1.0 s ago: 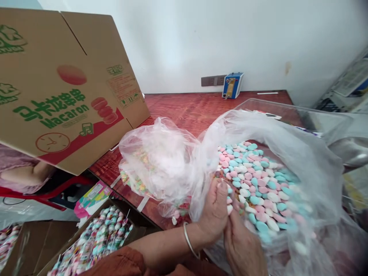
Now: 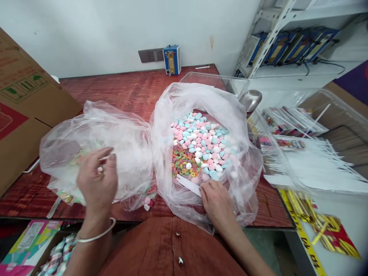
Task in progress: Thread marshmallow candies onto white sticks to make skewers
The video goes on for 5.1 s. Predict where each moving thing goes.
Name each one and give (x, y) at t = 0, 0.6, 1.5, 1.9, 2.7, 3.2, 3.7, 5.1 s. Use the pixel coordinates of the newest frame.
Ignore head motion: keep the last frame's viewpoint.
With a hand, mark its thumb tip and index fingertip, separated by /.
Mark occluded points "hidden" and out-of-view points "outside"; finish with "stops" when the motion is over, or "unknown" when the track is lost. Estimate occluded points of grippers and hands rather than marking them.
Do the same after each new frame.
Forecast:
white skewer stick: hidden (202, 184) (219, 173) (226, 170) (213, 173) (214, 175) (211, 180) (198, 172)
blue and white marshmallow: hidden hidden (208, 169) (211, 166) (205, 161) (204, 163) (205, 172) (196, 169)
left hand: (115, 157)/(114, 149) (197, 173)/(197, 175) (203, 164)/(206, 161) (216, 168)/(213, 164) (210, 164)/(205, 158) (208, 167)/(205, 160) (206, 177)/(209, 170) (193, 157)/(188, 160)
right hand: (203, 189)/(201, 191) (211, 192)/(203, 188) (213, 172)/(209, 171) (215, 167)/(210, 170) (216, 179)/(215, 192) (217, 180)/(214, 192) (211, 181)/(205, 189) (201, 177)/(199, 184)

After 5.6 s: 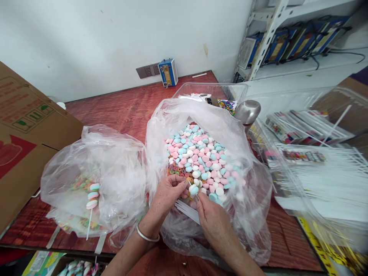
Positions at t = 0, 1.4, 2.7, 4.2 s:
white skewer stick: (196, 193) (202, 190) (203, 200) (229, 187)
blue and white marshmallow: (194, 189) (201, 188) (198, 193) (227, 178)
left hand: (193, 181)/(187, 183) (197, 180)/(194, 180) (200, 181)/(207, 190) (221, 186)/(218, 178)
right hand: (199, 200)/(195, 205) (206, 201)/(197, 198) (206, 205)/(200, 211) (222, 187)/(218, 187)

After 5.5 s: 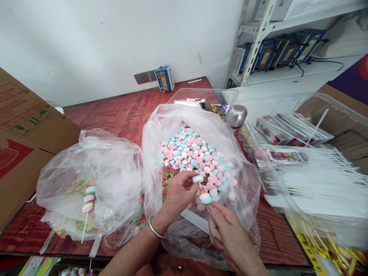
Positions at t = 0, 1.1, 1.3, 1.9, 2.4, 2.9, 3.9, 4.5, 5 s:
white skewer stick: (205, 197) (191, 194) (191, 195) (196, 196) (192, 196) (189, 195) (191, 196) (195, 201) (207, 196)
blue and white marshmallow: (206, 199) (192, 196) (192, 197) (198, 198) (194, 199) (191, 197) (192, 199) (196, 203) (208, 197)
blue and white marshmallow: (198, 179) (187, 185) (187, 185) (191, 187) (189, 189) (184, 187) (185, 188) (189, 192) (205, 186)
left hand: (198, 183)/(200, 176) (175, 176)/(176, 175) (179, 179)/(180, 177) (187, 178)/(187, 179) (185, 185)/(192, 184) (166, 179)/(169, 181) (177, 179)/(176, 182) (184, 180)/(193, 187) (189, 183)/(193, 177)
right hand: (207, 204)/(201, 210) (193, 201)/(194, 213) (194, 202)/(194, 214) (201, 208)/(196, 200) (198, 206)/(197, 216) (196, 205)/(194, 214) (197, 206)/(195, 217) (201, 213)/(195, 220) (207, 201)/(203, 210)

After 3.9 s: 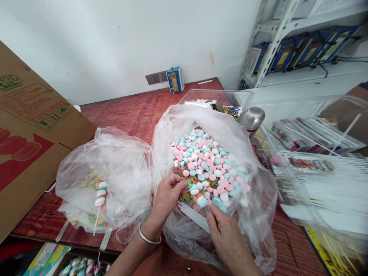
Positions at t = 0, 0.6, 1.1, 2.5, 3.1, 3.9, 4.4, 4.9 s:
white skewer stick: (201, 199) (206, 204) (219, 200) (229, 199) (225, 197) (224, 183) (214, 205) (214, 203)
blue and white marshmallow: (202, 202) (205, 207) (218, 201) (227, 201) (223, 199) (220, 179) (215, 209) (214, 206)
blue and white marshmallow: (194, 190) (199, 195) (215, 189) (225, 189) (220, 186) (217, 168) (209, 195) (210, 194)
blue and white marshmallow: hidden hidden hidden hidden hidden (212, 185) (204, 178) (206, 181)
left hand: (188, 181)/(186, 183) (195, 182)/(204, 190) (200, 186)/(204, 179) (198, 183)/(204, 176) (198, 182)/(204, 179) (217, 188)/(213, 183) (207, 182)/(204, 174) (208, 185)/(208, 177)
right hand: (208, 210)/(205, 220) (212, 218)/(204, 224) (219, 205)/(214, 214) (231, 206)/(226, 213) (225, 203)/(220, 212) (219, 190)/(216, 193) (217, 215)/(209, 222) (216, 212)/(210, 219)

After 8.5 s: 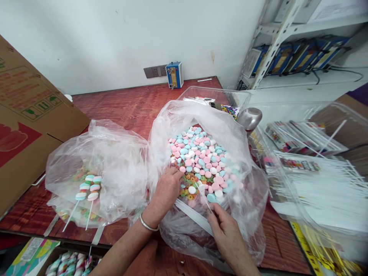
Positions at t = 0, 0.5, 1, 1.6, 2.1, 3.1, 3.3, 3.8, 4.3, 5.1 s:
white skewer stick: (206, 201) (216, 192) (217, 202) (207, 205) (206, 205) (198, 192) (196, 193) (193, 189) (196, 191) (209, 192)
white marshmallow: (192, 189) (193, 190) (193, 190) (193, 180) (198, 184) (197, 190) (195, 191) (192, 188) (195, 189) (207, 190)
left hand: (181, 177)/(186, 177) (193, 182)/(199, 179) (190, 188)/(195, 190) (195, 182)/(194, 176) (201, 187)/(198, 181) (182, 176)/(186, 174) (182, 175)/(185, 177) (181, 174)/(186, 174) (185, 175)/(186, 174) (205, 185)/(208, 185)
right hand: (208, 211)/(205, 217) (220, 204)/(214, 201) (220, 214)/(213, 211) (214, 220)/(203, 199) (210, 218)/(198, 205) (201, 198)/(200, 208) (199, 198)/(198, 209) (197, 195)/(198, 206) (199, 198)/(201, 209) (209, 199)/(202, 201)

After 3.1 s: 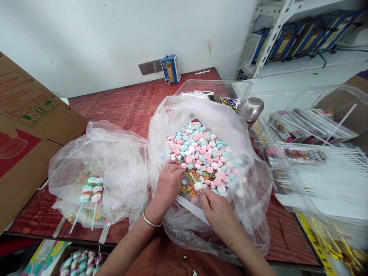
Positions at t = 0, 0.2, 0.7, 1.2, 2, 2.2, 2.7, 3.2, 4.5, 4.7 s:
white skewer stick: (200, 188) (198, 189) (195, 185) (197, 187) (210, 188) (210, 185) (214, 186) (213, 186) (208, 183) (209, 182)
white marshmallow: (198, 186) (197, 188) (194, 184) (196, 186) (209, 186) (209, 183) (213, 184) (211, 184) (208, 183) (208, 181)
pink and white marshmallow: hidden hidden hidden hidden hidden hidden hidden (186, 148) (199, 163) (200, 164)
left hand: (183, 173)/(187, 171) (183, 172)/(186, 173) (182, 171)/(186, 170) (185, 172)/(187, 171) (206, 182)/(209, 181) (204, 181)/(210, 175) (186, 155)/(189, 152) (184, 153)/(192, 151) (202, 167)/(200, 160) (203, 168)/(201, 161)
right hand: (203, 194)/(202, 204) (201, 194)/(200, 206) (198, 192)/(200, 202) (200, 195)/(203, 206) (211, 195)/(204, 197) (207, 186)/(206, 195) (214, 187)/(210, 196) (210, 189)/(205, 195) (210, 187)/(204, 194) (209, 185)/(204, 190)

